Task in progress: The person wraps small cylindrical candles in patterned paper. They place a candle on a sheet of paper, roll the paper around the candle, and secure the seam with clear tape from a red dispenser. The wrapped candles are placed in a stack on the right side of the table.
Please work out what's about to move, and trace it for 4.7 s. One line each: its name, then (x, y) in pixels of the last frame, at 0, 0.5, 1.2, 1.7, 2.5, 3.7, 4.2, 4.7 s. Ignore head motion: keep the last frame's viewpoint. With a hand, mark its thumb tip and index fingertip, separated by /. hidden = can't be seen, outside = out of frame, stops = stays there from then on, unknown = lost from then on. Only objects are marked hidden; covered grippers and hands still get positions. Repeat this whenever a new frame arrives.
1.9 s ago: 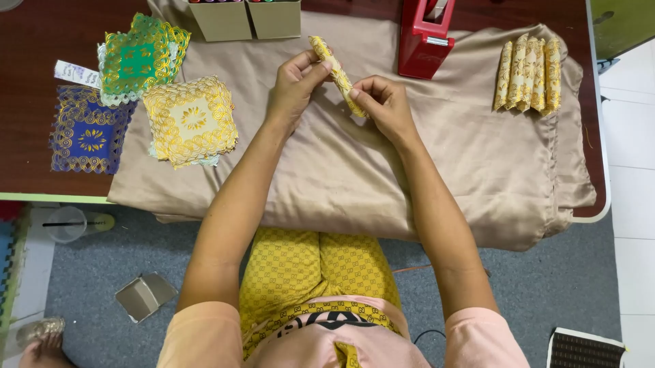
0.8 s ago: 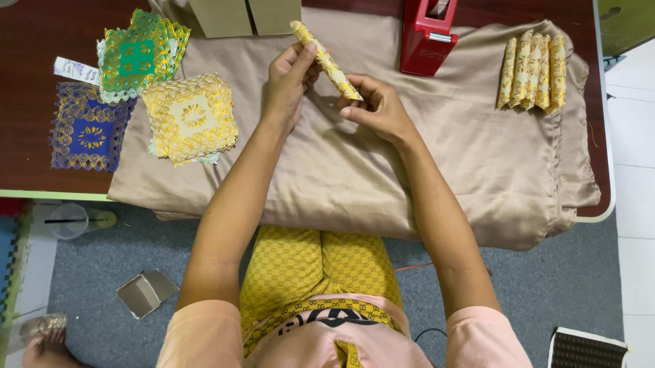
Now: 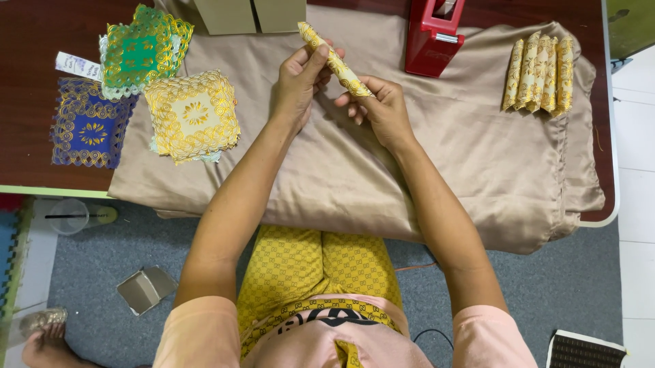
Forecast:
candle wrapped in gold patterned paper: (335, 61) (333, 62) (335, 62) (335, 64) (336, 60) (336, 69) (347, 66) (513, 45)
left hand: (326, 46)/(332, 44) (327, 46)/(333, 52) (324, 46)/(334, 41) (325, 47)/(334, 46) (315, 45)/(306, 39) (321, 50)/(314, 40) (338, 63)/(326, 41) (334, 57)/(328, 37)
right hand: (351, 88)/(341, 79) (353, 93)/(342, 83) (353, 87)/(342, 77) (360, 96)/(340, 87) (369, 89)/(354, 77) (387, 75)/(373, 63) (348, 88)/(356, 74) (505, 48)/(518, 34)

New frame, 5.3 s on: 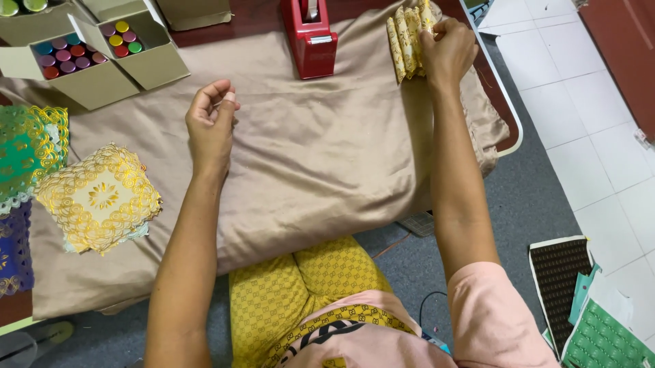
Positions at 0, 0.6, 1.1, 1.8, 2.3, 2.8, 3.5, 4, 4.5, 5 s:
candle wrapped in gold patterned paper: (429, 31) (422, 31) (420, 44) stops
cream and gold lace paper sheet: (102, 195) (102, 195) (102, 195) (102, 195) (97, 199) (81, 198) (235, 96) (267, 120) (259, 127) (262, 123)
left hand: (229, 94)/(227, 84) (229, 94)/(228, 85) (223, 87)/(235, 80) (189, 81)/(200, 70) (182, 82)/(197, 72) (175, 84)/(196, 73) (175, 90)/(214, 78) (231, 122)/(236, 113) (245, 124)/(245, 109) (249, 127)/(253, 117)
right hand: (424, 34)/(429, 39) (422, 32)/(426, 33) (311, 49)/(312, 48) (139, 221)/(120, 210) (126, 210)/(132, 206) (104, 192)/(123, 194) (256, 77)/(260, 78) (273, 98)/(273, 87) (262, 107)/(265, 102) (263, 110)/(265, 103)

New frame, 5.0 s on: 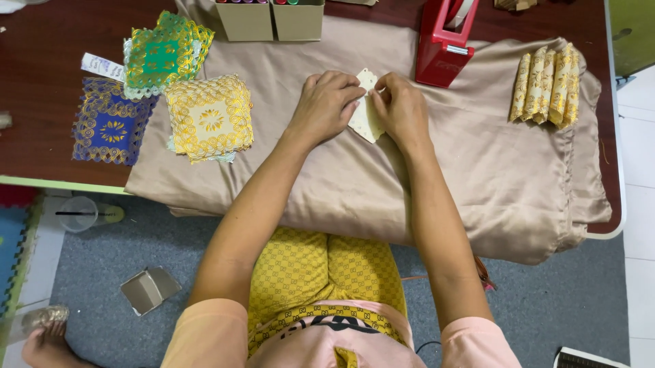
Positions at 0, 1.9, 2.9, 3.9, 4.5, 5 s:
small clear cylinder with gold cap: hidden hidden (378, 84) (370, 110) (369, 113) (365, 113)
left hand: (355, 105)/(363, 97) (359, 90)/(351, 69) (369, 104)/(358, 106) (333, 91)/(352, 83) (351, 119)/(352, 110) (340, 103)/(349, 104)

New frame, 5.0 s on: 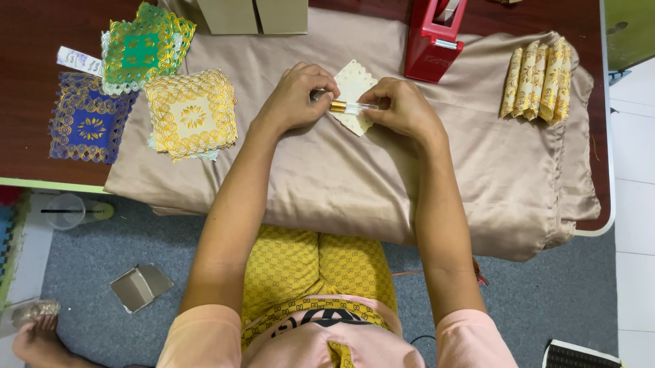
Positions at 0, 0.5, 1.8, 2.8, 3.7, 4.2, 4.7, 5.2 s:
left hand: (328, 97)/(337, 98) (335, 103)/(338, 102) (340, 98)/(347, 99) (343, 110)/(342, 106) (346, 111)/(343, 104) (346, 111)/(344, 104) (336, 112)/(344, 95) (338, 114)/(349, 104)
right hand: (365, 114)/(360, 105) (365, 105)/(360, 104) (364, 112)/(364, 109) (358, 125)/(368, 120) (369, 99)/(368, 96) (359, 113)/(364, 104) (360, 109)/(364, 106) (362, 109)/(369, 97)

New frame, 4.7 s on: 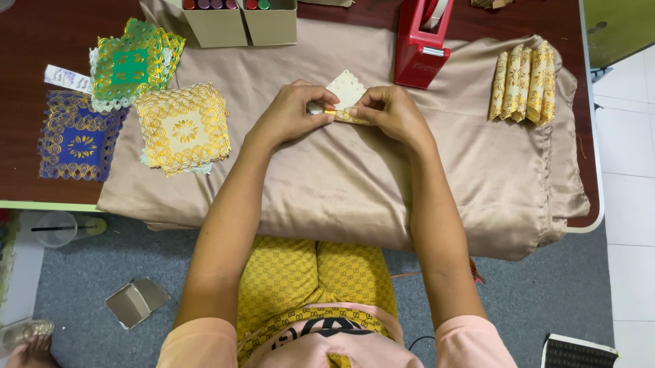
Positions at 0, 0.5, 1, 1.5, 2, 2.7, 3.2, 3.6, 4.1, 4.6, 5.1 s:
left hand: (329, 121)/(336, 105) (331, 123)/(341, 113) (332, 122)/(341, 113) (333, 119)/(346, 111) (331, 121)/(345, 109) (332, 123)/(345, 114) (331, 123)/(343, 116) (332, 122)/(343, 115) (334, 114)/(342, 103) (346, 120)/(345, 109) (347, 119)/(346, 109)

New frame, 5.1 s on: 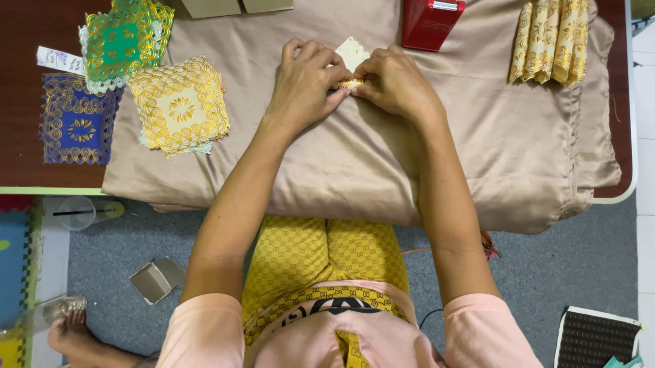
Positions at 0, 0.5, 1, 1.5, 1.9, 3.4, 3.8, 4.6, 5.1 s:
left hand: (350, 89)/(348, 78) (349, 80)/(347, 74) (346, 83)/(345, 71) (350, 78)/(348, 69) (349, 82)/(349, 72) (348, 79)/(347, 70) (346, 72)/(347, 62) stops
right hand: (352, 91)/(357, 80) (354, 85)/(359, 76) (352, 80)/(354, 71) (351, 83)/(355, 73) (366, 54)/(365, 43) (354, 86)/(354, 73) (348, 65)/(355, 67) (388, 31)/(395, 32) outside/(444, 1)

